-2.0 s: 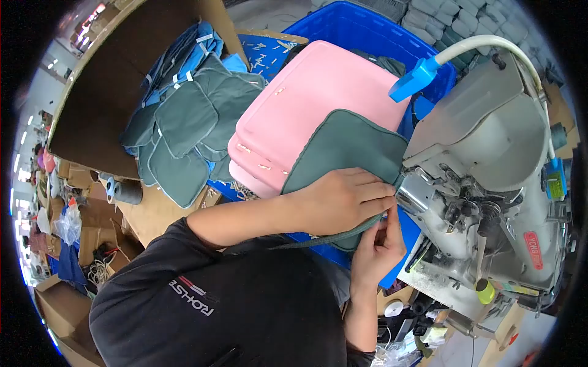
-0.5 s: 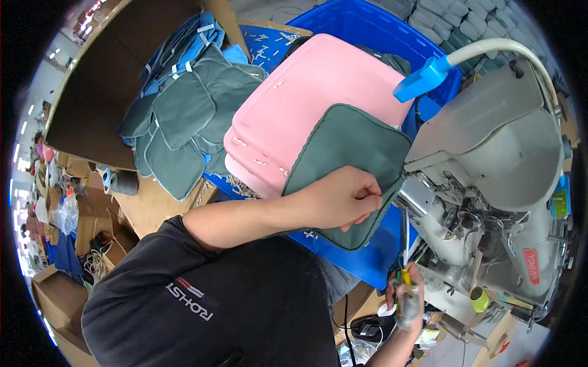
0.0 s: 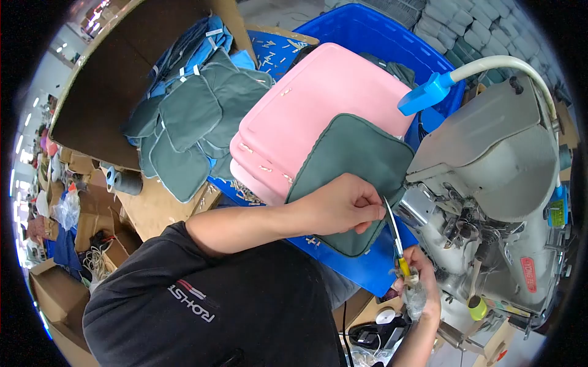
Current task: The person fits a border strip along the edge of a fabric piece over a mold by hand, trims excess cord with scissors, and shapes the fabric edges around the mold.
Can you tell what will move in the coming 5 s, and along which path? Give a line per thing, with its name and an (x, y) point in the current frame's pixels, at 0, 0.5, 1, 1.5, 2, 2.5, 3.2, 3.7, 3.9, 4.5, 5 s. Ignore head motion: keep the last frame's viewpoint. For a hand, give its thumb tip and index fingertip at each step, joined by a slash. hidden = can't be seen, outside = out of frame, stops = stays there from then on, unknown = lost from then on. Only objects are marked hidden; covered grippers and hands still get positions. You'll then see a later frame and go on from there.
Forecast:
scissors with green and yellow handles: (400, 252) (399, 268) (374, 270) (377, 269) (376, 268) (378, 268) (382, 260) (375, 252) stops
dark green border strip: hidden (366, 205) (288, 248) (285, 245) (285, 245) (286, 245) (284, 247) (233, 246) (380, 203) (378, 206) (384, 210)
left hand: (384, 215)/(376, 221) (388, 208)/(376, 210) (401, 202)/(391, 218) (401, 203)/(392, 219) (402, 201)/(392, 219) (401, 204)/(391, 220) (397, 210)/(383, 220) (373, 220)/(382, 207) (380, 210)/(384, 198) stops
right hand: (387, 281)/(403, 267) (384, 289)/(385, 280) (377, 298)/(348, 282) (383, 298)/(351, 284) (384, 296)/(351, 284) (389, 291)/(354, 283) (396, 281)/(354, 278) (373, 276)/(345, 274) (381, 276)/(346, 274) (368, 273)/(345, 275) (364, 270)/(350, 274)

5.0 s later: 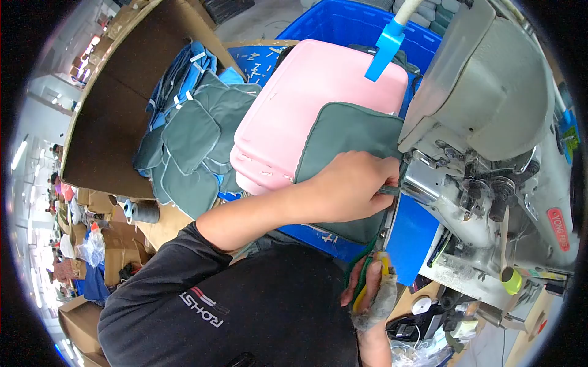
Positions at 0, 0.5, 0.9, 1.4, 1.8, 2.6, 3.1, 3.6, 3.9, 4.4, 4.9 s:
dark green fabric panel: (347, 149) (348, 166) (349, 167) (346, 168) (346, 168) (338, 167) (341, 165) (349, 170) (348, 171) stops
scissors with green and yellow handles: (383, 239) (402, 241) (417, 243) (423, 236) (423, 232) (424, 214) (424, 253) (383, 245) stops
dark green border strip: (388, 191) (383, 169) (385, 174) (385, 162) (384, 161) (268, 215) (269, 213) (338, 187) (381, 170) (389, 182) (390, 169)
left hand: (383, 194)/(385, 181) (379, 174)/(381, 163) (382, 181)/(387, 169) (388, 172)/(388, 164) (380, 177)/(382, 158) (349, 234)/(361, 224) (346, 240)/(361, 223) (382, 175)/(386, 164) (389, 184)/(382, 187) (387, 186)/(401, 175) (399, 180)/(403, 172)
right hand: (376, 258)/(365, 265) (411, 266)/(382, 264) (425, 267)/(419, 267) (434, 264)/(429, 264) (426, 259)/(436, 254) (422, 251)/(442, 234) (408, 273)/(428, 267) (397, 205)/(415, 189) (398, 193)/(405, 180) (398, 202)/(403, 196) (402, 198)/(403, 185)

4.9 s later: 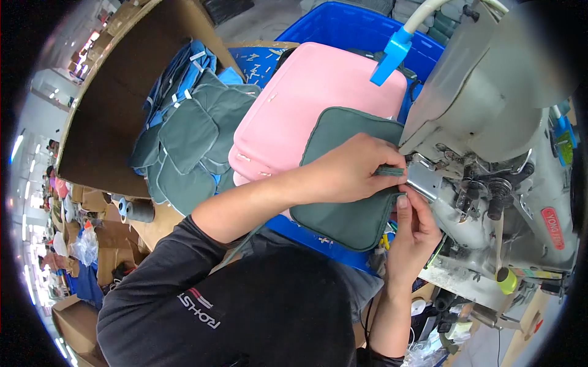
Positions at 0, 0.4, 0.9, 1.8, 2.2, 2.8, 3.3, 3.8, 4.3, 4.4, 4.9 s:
dark green fabric panel: (347, 176) (348, 174) (349, 175) (348, 171) (347, 171) (345, 170) (347, 163) (348, 160) (350, 146) (349, 144) (352, 140)
dark green border strip: (390, 172) (386, 169) (384, 169) (389, 176) (388, 170) (386, 182) (381, 181) hidden hidden hidden hidden
left hand: (399, 182)/(402, 174) (397, 178)/(393, 165) (391, 181)/(387, 173) (395, 182)/(385, 181) (391, 183)/(378, 183) (386, 186)/(382, 178) (365, 194)/(386, 186) (368, 201)/(379, 188) (374, 191)/(394, 173) (376, 191)/(395, 172) (349, 205)/(375, 185)
right hand: (401, 200)/(402, 186) (398, 195)/(408, 188) (393, 193)/(395, 196) (395, 190)/(391, 189) (398, 188)/(393, 188) (399, 188)/(393, 191) (396, 189)/(393, 193) (390, 199)/(393, 185) (392, 193)/(393, 184) stops

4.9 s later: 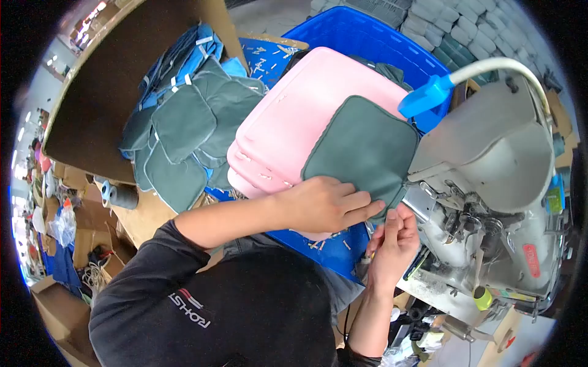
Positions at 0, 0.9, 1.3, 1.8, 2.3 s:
dark green fabric panel: (362, 158) (341, 141) (312, 136) (330, 5) hidden
scissors with green and yellow handles: (367, 261) (378, 249) (356, 215) (371, 245) hidden
left hand: (349, 218)/(377, 203) (326, 200)/(354, 178) (297, 187)/(317, 170) (351, 107)/(350, 81) (314, 203)/(311, 206)
right hand: (393, 214)/(390, 209) (361, 272)/(388, 247) (335, 244)/(368, 212) (366, 265)/(381, 255) (300, 242)/(305, 225)

